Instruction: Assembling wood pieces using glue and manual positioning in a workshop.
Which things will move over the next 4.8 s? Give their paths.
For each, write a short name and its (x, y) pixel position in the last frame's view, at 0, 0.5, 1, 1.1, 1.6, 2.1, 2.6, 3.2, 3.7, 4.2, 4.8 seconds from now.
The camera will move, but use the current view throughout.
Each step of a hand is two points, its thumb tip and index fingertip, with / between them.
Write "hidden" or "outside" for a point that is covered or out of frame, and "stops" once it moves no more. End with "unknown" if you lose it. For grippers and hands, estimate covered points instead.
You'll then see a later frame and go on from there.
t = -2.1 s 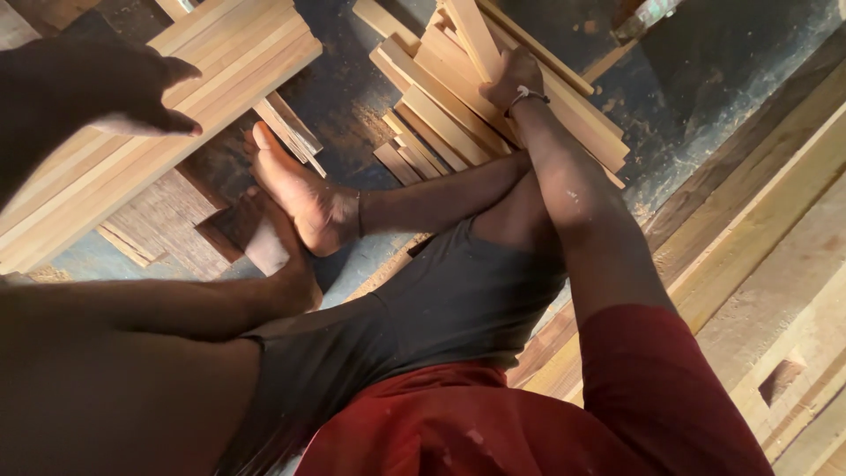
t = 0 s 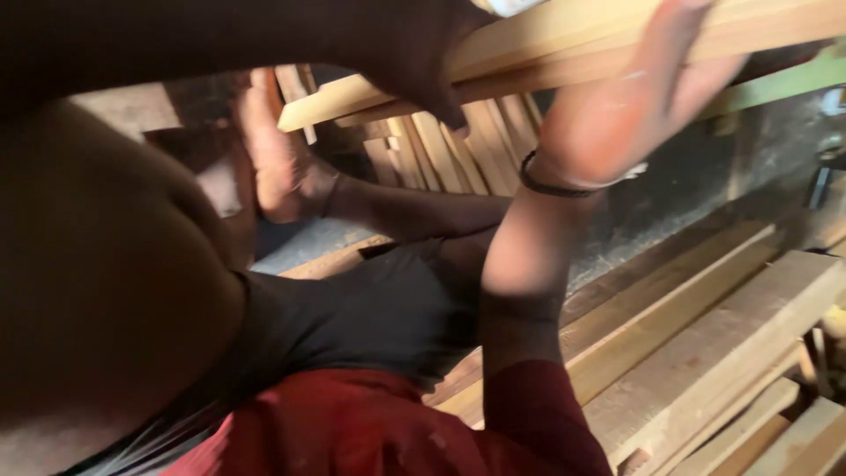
bundle of pale wooden strips: (555, 46) (424, 23) (330, 6) (309, 3) outside outside outside outside outside outside outside
pair of thin wooden strips: hidden hidden hidden hidden hidden hidden (543, 15) (531, 8) outside (492, 43) (485, 47)
right hand: (665, 16)/outside (487, 139)/(508, 124) (469, 133)/(509, 103) (467, 135)/(501, 107) (490, 98)/(489, 106) (480, 79)/(485, 77) (536, 50)/(584, 18) unknown

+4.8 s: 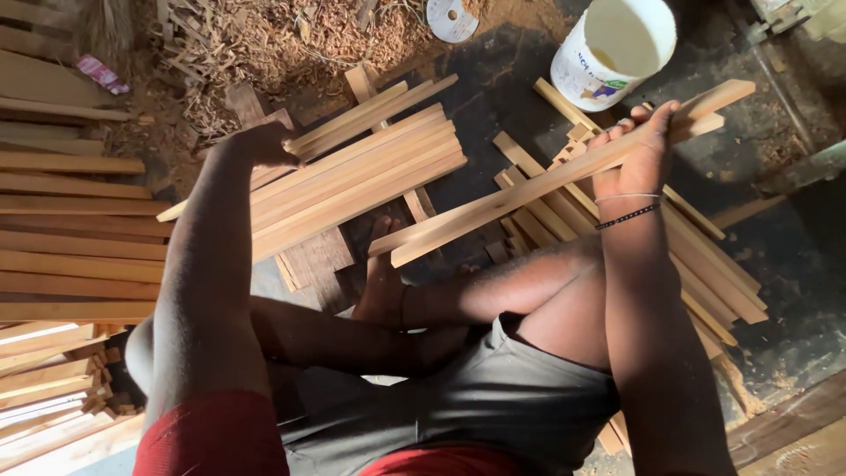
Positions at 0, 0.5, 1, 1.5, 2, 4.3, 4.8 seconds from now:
pair of thin wooden strips: (562, 175) (561, 170) (547, 156) (402, 216) (380, 195) (369, 225) (369, 225)
left hand: (302, 168)/(296, 134) (323, 142)/(313, 124) (411, 275)/(405, 239) (353, 258)/(362, 235) (338, 244)/(338, 241) (267, 453)/outside unknown
right hand: (679, 101)/(641, 117) (678, 97)/(639, 116) (594, 117)/(568, 135) (522, 151)/(511, 155) (470, 172)/(491, 155) unknown

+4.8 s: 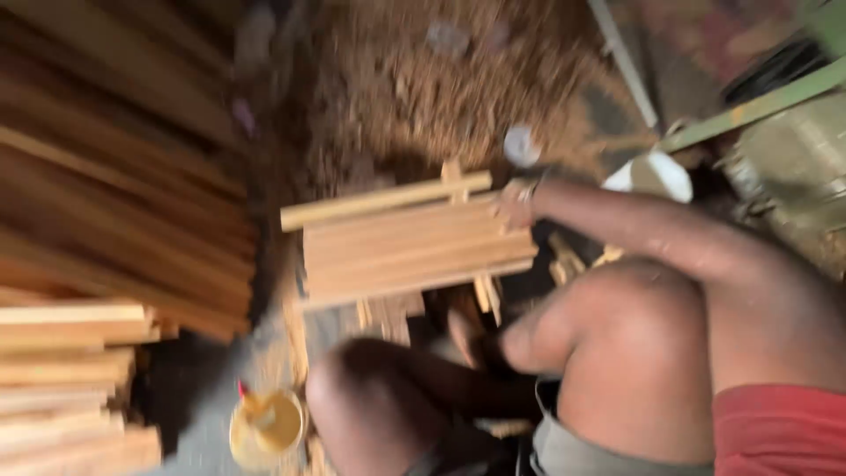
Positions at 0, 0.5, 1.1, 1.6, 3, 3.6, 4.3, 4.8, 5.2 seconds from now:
bundle of pale wooden strips: (390, 202) (390, 202) (390, 202) (428, 180) (429, 181) (431, 174) hidden hidden hidden
panel of side-by-side wooden strips: (416, 247) (416, 247) (410, 232) (403, 253) (400, 252) (419, 228) (397, 252) stops
right hand: (504, 230)/(494, 215) (476, 205)/(465, 179) (474, 254)/(465, 188) (477, 253)/(465, 190) (495, 200)/(497, 188) (497, 192)/(499, 188) (585, 153)/(566, 142) (572, 150)/(547, 146) (577, 146)/(547, 137)

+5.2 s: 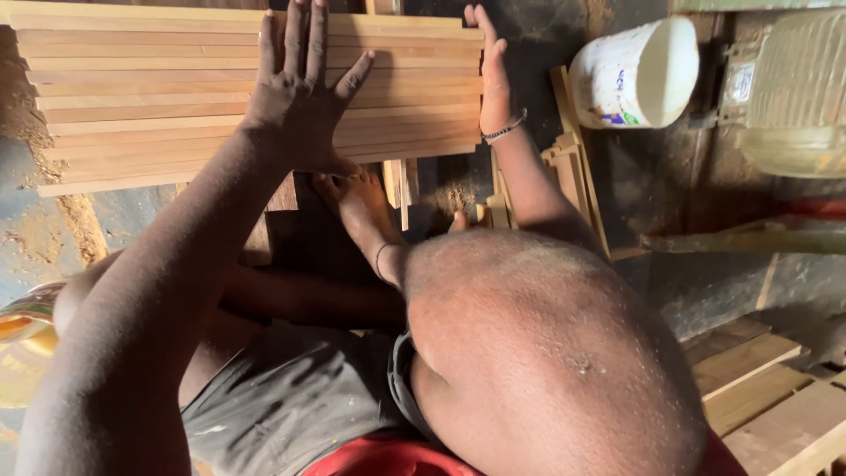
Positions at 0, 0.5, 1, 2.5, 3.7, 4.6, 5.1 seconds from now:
panel of side-by-side wooden strips: (258, 95) (246, 97) (243, 104) (241, 97) (253, 79) (245, 72) (246, 69)
left hand: (355, 174)/(371, 48) (356, 174)/(368, 48) (369, 170)/(381, 47) (365, 171)/(380, 56) (351, 116)/(357, 42) (220, 170)/(185, 12) (221, 163)/(187, 18)
right hand: (507, 44)/(476, 6) (495, 41)/(463, 4) (469, 29)/outside (498, 58)/(469, 35) (366, 117)/outside (355, 151)/(311, 15) (364, 143)/(304, 18)

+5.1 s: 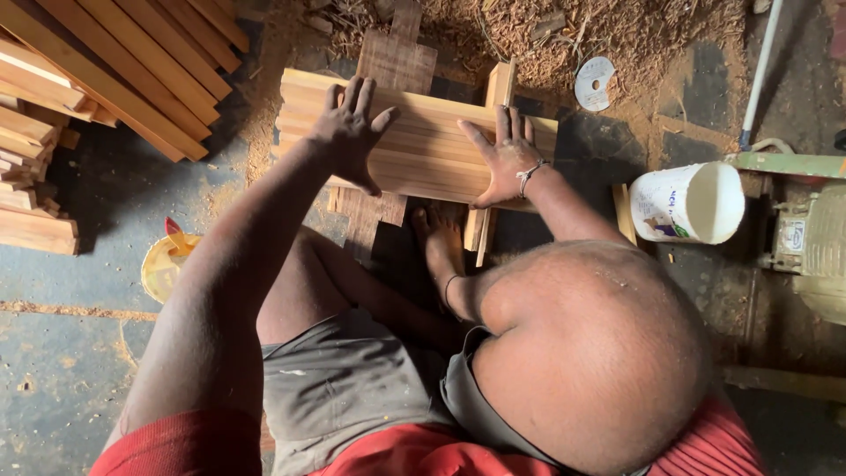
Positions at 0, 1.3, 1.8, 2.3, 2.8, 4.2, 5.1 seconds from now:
left hand: (377, 198)/(395, 106) (364, 199)/(413, 109) (357, 195)/(413, 104) (377, 199)/(415, 103) (332, 142)/(288, 72) (392, 204)/(410, 98) (392, 213)/(398, 113)
right hand: (477, 212)/(463, 121) (469, 217)/(462, 125) (454, 217)/(436, 116) (444, 210)/(424, 114) (444, 209)/(419, 112) (484, 175)/(534, 115) (422, 146)/(447, 113)

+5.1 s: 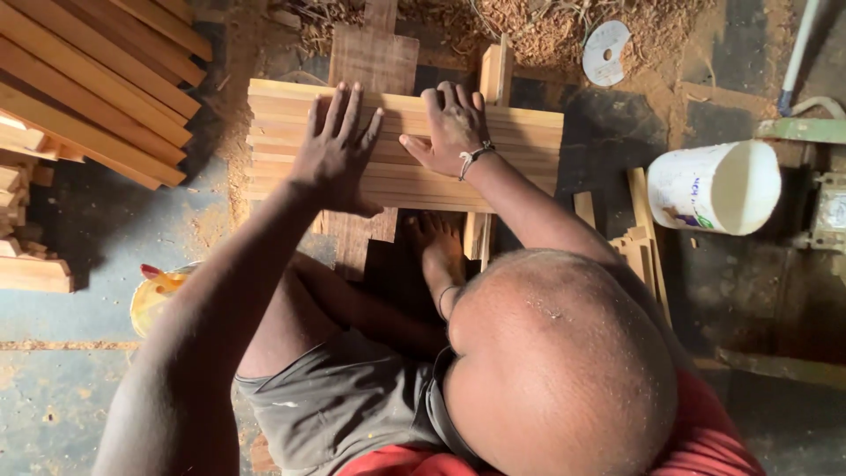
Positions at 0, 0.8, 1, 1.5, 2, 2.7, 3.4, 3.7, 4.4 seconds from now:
panel of side-by-side wooden strips: (403, 149) (404, 133) (408, 133) (415, 137) (382, 145) (361, 236) stops
small glue tub with red-tipped brush: (159, 304) (159, 304) (159, 304) (159, 304) (159, 304) (232, 309) (221, 284) (144, 269) (244, 161)
left hand: (378, 216)/(374, 111) (384, 190)/(330, 115) (309, 155)/(235, 119) (342, 177)/(279, 121) (358, 278)/(302, 224) (245, 327)/(266, 333) (238, 305)/(249, 300) (157, 300)/(171, 299) (238, 214)/(249, 211)
right hand: (406, 140)/(431, 102) (407, 127)/(425, 88) (410, 128)/(427, 91) (410, 130)/(424, 87) (392, 131)/(386, 72) (139, 327)/(48, 302) (266, 288)/(217, 264) (288, 254)/(249, 222) (289, 178)/(269, 151)

